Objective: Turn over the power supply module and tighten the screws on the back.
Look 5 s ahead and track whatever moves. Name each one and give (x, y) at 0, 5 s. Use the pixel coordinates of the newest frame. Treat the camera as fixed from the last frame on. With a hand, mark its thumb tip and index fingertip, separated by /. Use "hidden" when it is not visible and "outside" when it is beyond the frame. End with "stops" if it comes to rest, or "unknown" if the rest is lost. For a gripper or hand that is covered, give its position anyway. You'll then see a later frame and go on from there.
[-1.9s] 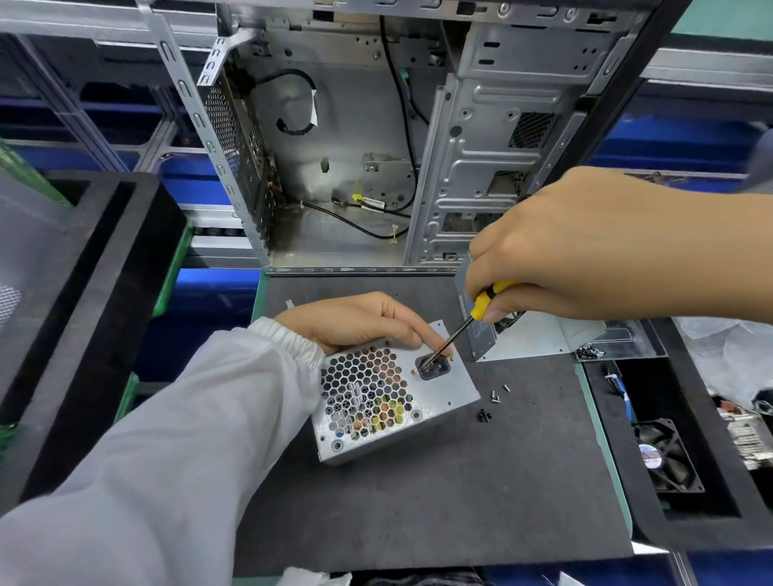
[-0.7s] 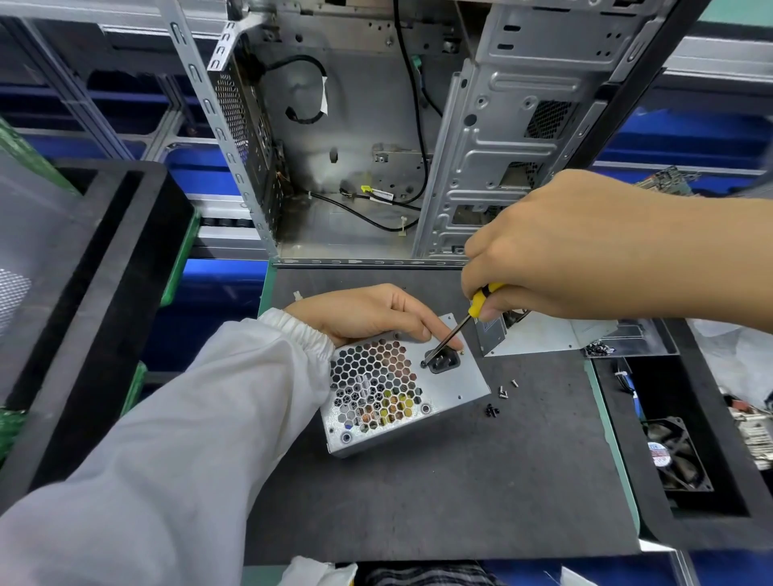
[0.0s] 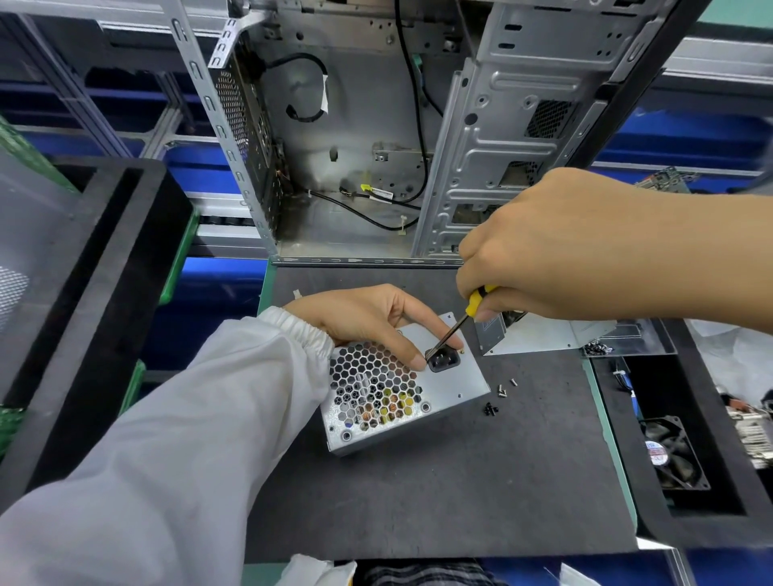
yellow and black screwdriver: (473, 304) (496, 333)
left hand: (419, 367)/(456, 344) (413, 371)/(464, 309)
right hand: (458, 316)/(475, 295) (493, 321)/(549, 341)

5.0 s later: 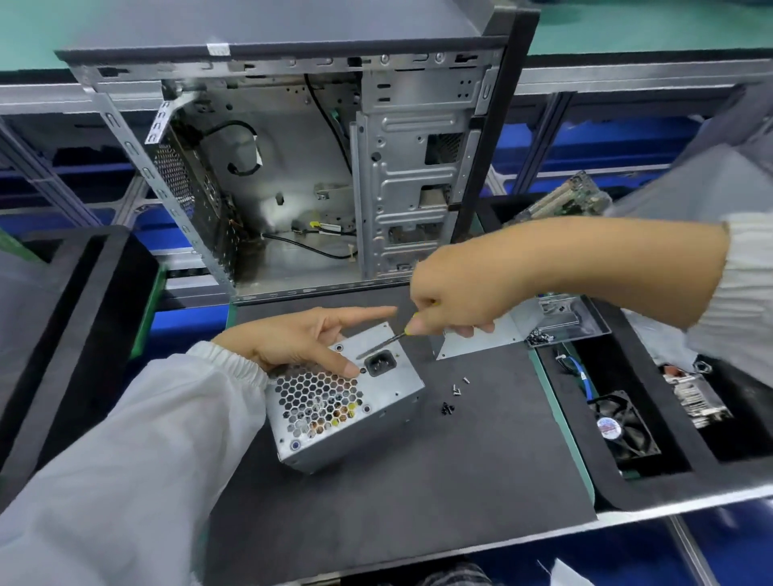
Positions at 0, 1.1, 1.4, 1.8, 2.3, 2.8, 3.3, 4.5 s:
yellow and black screwdriver: (409, 330) (485, 341) (433, 275) (426, 285) (447, 260) (447, 254) (451, 253) (446, 298)
small socket screw: hidden hidden (406, 283) (382, 281) (357, 277) (355, 272) (361, 276) (398, 343)
left hand: (356, 378)/(398, 317) (374, 277)/(380, 282) (410, 284)/(434, 298) (381, 285)/(391, 293) (363, 282)/(354, 278) (361, 276)/(351, 272) (368, 282)/(357, 275) (384, 323)/(395, 327)
right hand: (405, 320)/(453, 329) (465, 365)/(471, 361) (409, 287)/(410, 255) (402, 299)/(393, 270) (448, 269)/(432, 260) (448, 264)/(430, 256) (453, 264)/(429, 253) (446, 303)/(445, 292)

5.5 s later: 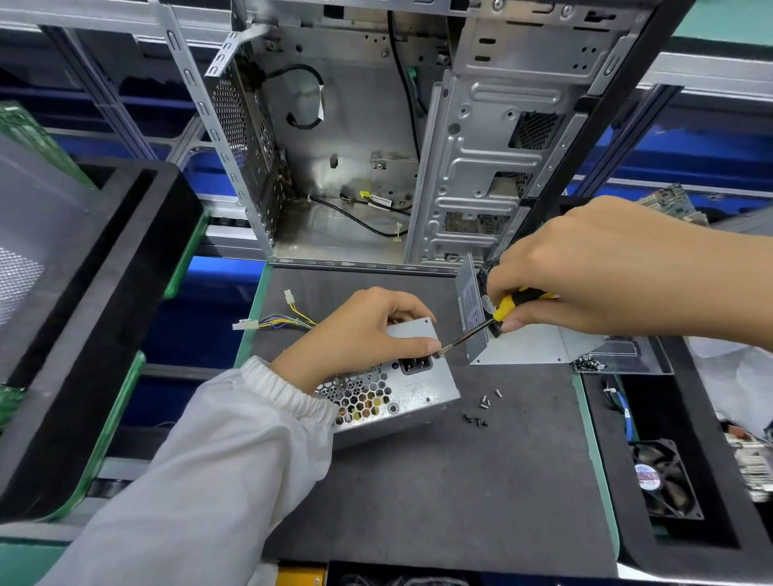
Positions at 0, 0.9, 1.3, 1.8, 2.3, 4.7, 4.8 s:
yellow and black screwdriver: (501, 312) (480, 301) (478, 304) (475, 306) (478, 306) (454, 311) (459, 310)
left hand: (439, 343)/(437, 327) (436, 347)/(439, 329) (429, 344)/(438, 329) (425, 346)/(448, 312) (434, 359)/(439, 354) stops
right hand: (486, 325)/(489, 306) (486, 302)/(483, 275) (484, 304)/(475, 263) (490, 325)/(476, 290) (487, 273)/(513, 272) (486, 282)/(469, 272) (478, 288)/(465, 271)

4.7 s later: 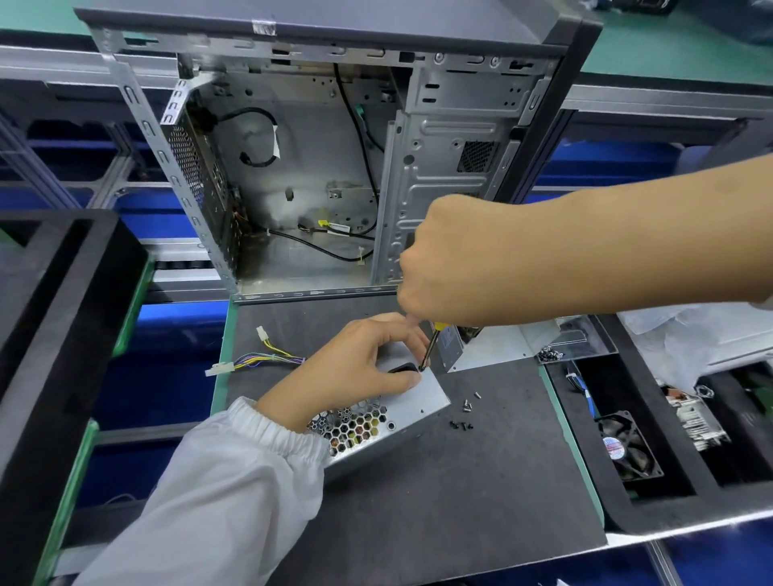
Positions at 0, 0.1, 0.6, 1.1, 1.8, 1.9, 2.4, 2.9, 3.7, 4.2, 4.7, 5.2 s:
yellow and black screwdriver: (440, 325) (443, 323) (436, 320) (429, 321) (437, 311) (441, 316) (488, 299) (561, 315) (329, 268) (326, 296) (348, 288) (328, 346)
small black cooling fan: (469, 332) (469, 332) (469, 332) (469, 332) (469, 332) (469, 332) (469, 332) (480, 302) (291, 368) (296, 354) (308, 363) (339, 409)
left hand: (418, 376)/(426, 368) (418, 375)/(426, 366) (448, 341)/(435, 320) (453, 347)/(462, 314) (448, 333)/(457, 305) (456, 340)/(449, 307) (422, 280)/(464, 274) (467, 291)/(482, 287) (318, 344)/(301, 362) (285, 326)/(259, 301) (273, 357)/(293, 366) (301, 397)/(319, 375)
right hand: (462, 295)/(452, 289) (455, 301)/(444, 288) (434, 305)/(416, 292) (402, 265)/(437, 253) (431, 251)/(422, 246) (400, 249)/(431, 234) (465, 270)/(492, 249) (572, 299)/(562, 295) (316, 287)/(343, 297) (316, 329)/(329, 332) (331, 305)/(346, 316) (322, 367)/(340, 374)

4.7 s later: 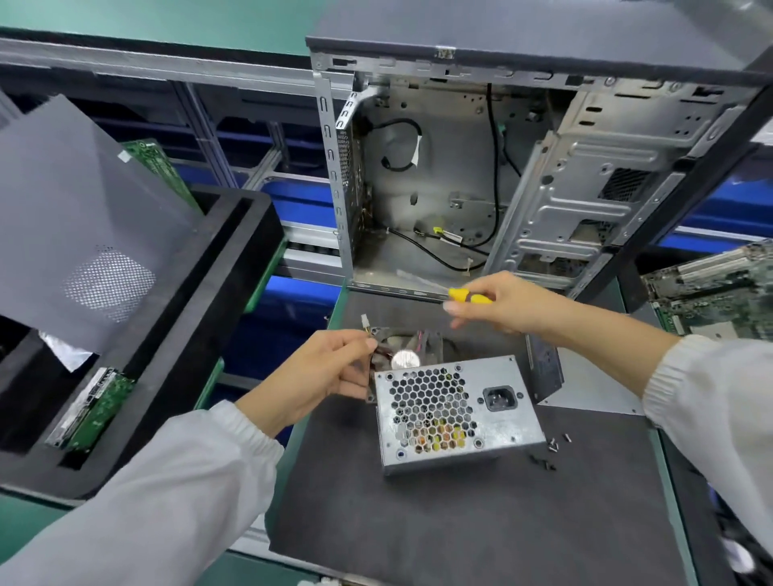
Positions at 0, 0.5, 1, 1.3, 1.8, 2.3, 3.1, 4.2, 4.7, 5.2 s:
yellow and black screwdriver: (459, 295) (429, 345) (436, 359) (433, 344) (563, 351) (566, 445) (561, 453) (410, 329) (403, 367) (399, 382)
small black cooling fan: (405, 356) (428, 406) (429, 420) (431, 418) (427, 406) (429, 403) (428, 405) (427, 403) (428, 406) (425, 415)
left hand: (377, 342)/(391, 356) (399, 384)/(415, 370) (400, 414)/(403, 382) (394, 393)/(416, 395) (388, 384)/(413, 393) (393, 384)/(417, 387) (391, 383)/(415, 383) (388, 382)/(411, 379) (391, 387)/(410, 379) (391, 392)/(407, 379)
right hand: (440, 307)/(450, 321) (420, 363)/(435, 374) (439, 389)/(433, 384) (441, 386)/(440, 380) (544, 358)/(543, 377) (543, 459)/(552, 458) (543, 467)/(548, 469) (396, 354)/(391, 353) (405, 369)/(390, 371) (436, 384)/(401, 378)

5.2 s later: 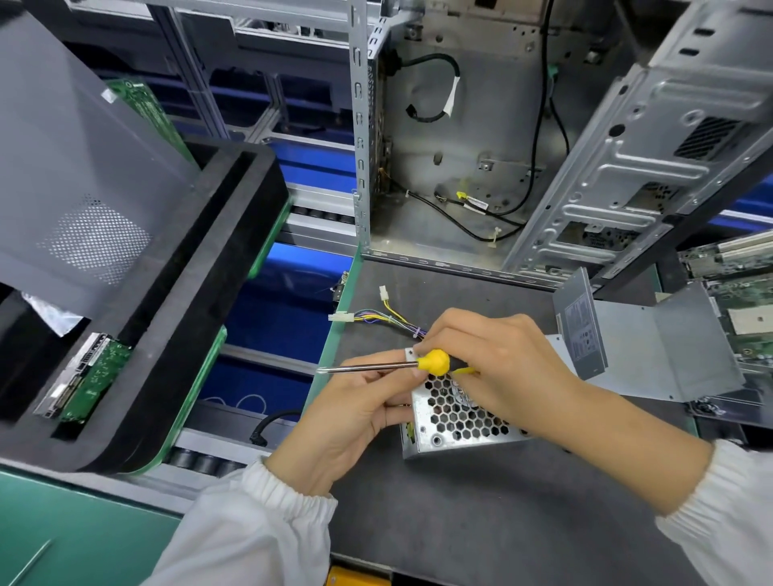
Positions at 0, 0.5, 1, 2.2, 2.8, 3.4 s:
yellow and black screwdriver: (432, 362) (418, 346) (412, 337) (422, 317) (499, 322) (538, 345)
small black cooling fan: (465, 401) (468, 391) (469, 391) (466, 386) stops
left hand: (424, 374)/(441, 360) (424, 366)/(442, 365) (423, 365)/(443, 352) (424, 346)/(444, 357) stops
right hand: (474, 366)/(435, 358) (432, 352)/(422, 340) (415, 350)/(434, 347) (410, 363)/(431, 342) (486, 340)/(482, 333) (531, 357)/(521, 365)

